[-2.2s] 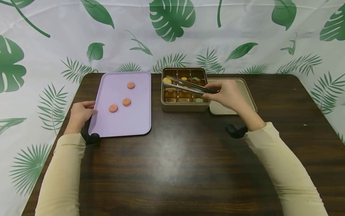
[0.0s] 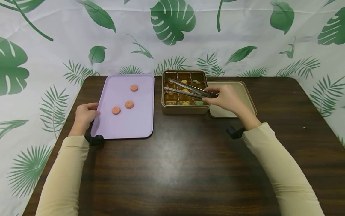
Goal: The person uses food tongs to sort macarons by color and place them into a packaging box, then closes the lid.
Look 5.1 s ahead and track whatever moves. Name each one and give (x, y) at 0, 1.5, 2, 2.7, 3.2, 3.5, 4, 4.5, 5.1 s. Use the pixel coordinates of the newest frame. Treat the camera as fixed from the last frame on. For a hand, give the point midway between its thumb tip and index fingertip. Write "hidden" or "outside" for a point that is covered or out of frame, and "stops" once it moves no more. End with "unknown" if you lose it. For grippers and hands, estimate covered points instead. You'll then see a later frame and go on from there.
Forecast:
metal food tongs: (190, 91) (158, 88) (156, 89) (156, 83) (171, 75) (180, 74) (188, 80) (190, 83) (186, 83)
pink macaron: (134, 88) (134, 88) (137, 88) (136, 80) (151, 69) (161, 68) (169, 74) (171, 77) (170, 83)
right hand: (206, 95) (166, 89) (161, 90) (165, 86) (183, 78) (193, 79) (200, 84) (201, 87) (197, 87)

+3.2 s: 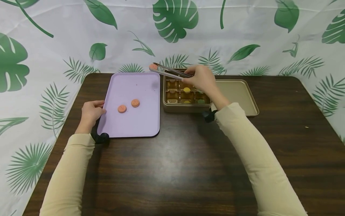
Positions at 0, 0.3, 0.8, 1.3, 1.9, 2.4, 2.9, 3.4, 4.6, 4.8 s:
metal food tongs: (172, 73) (182, 73) (189, 78) (191, 82) (188, 81) (173, 88) (162, 99) (159, 103) stops
pink macaron: (153, 67) (163, 66) (171, 72) (173, 76) (172, 81) stops
right hand: (185, 77) (195, 77) (202, 83) (203, 86) (199, 86) (184, 91) (174, 101) (168, 104) (163, 104) (164, 103)

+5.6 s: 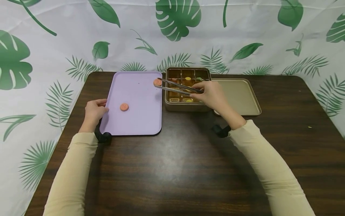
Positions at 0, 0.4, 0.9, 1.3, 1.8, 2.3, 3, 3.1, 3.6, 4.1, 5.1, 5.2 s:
metal food tongs: (181, 88) (194, 87) (198, 88) (198, 89) (195, 88) (179, 90) (156, 106) (154, 108) (150, 110) (148, 110) (148, 109) (151, 109)
pink macaron: (158, 82) (172, 80) (177, 82) (176, 83) (175, 89) stops
right hand: (192, 92) (206, 90) (210, 92) (210, 92) (208, 91) (193, 94) (168, 107) (166, 109) (160, 111) (157, 112) (158, 112) (161, 111)

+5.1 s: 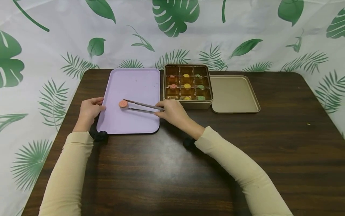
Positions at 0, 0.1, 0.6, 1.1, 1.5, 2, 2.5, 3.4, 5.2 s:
metal food tongs: (146, 107) (149, 107) (165, 98) (187, 97) (194, 100) (198, 100) (199, 100) (227, 94) (288, 112)
pink macaron: (123, 104) (126, 102) (143, 90) (165, 87) (171, 92) (174, 92) (172, 99) stops
right hand: (156, 110) (159, 110) (180, 103) (202, 102) (209, 104) (212, 104) (213, 104) (235, 95) (292, 110)

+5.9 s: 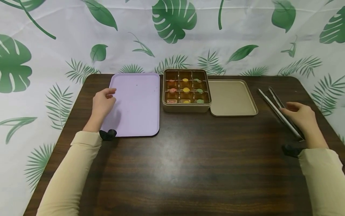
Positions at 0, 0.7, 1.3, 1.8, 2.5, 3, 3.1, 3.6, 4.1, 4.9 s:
gold box lid: (232, 97) (232, 97) (231, 97) (234, 99) (242, 102) (256, 102) (257, 101) (240, 97) (221, 79) (202, 71)
left hand: (116, 94) (184, 106) (216, 119) (216, 119) (220, 121) (225, 113) (224, 110) (205, 89) (185, 73) (188, 91)
right hand: (285, 105) (256, 108) (254, 114) (257, 120) (272, 118) (286, 101) (288, 98) (273, 90) (249, 87) (230, 74)

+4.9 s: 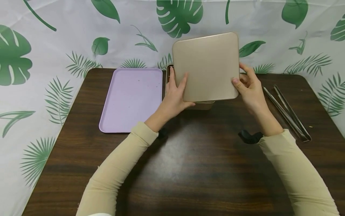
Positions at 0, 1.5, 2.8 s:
gold box lid: (206, 68) (191, 80) hidden
left hand: (192, 88) (178, 89) unknown

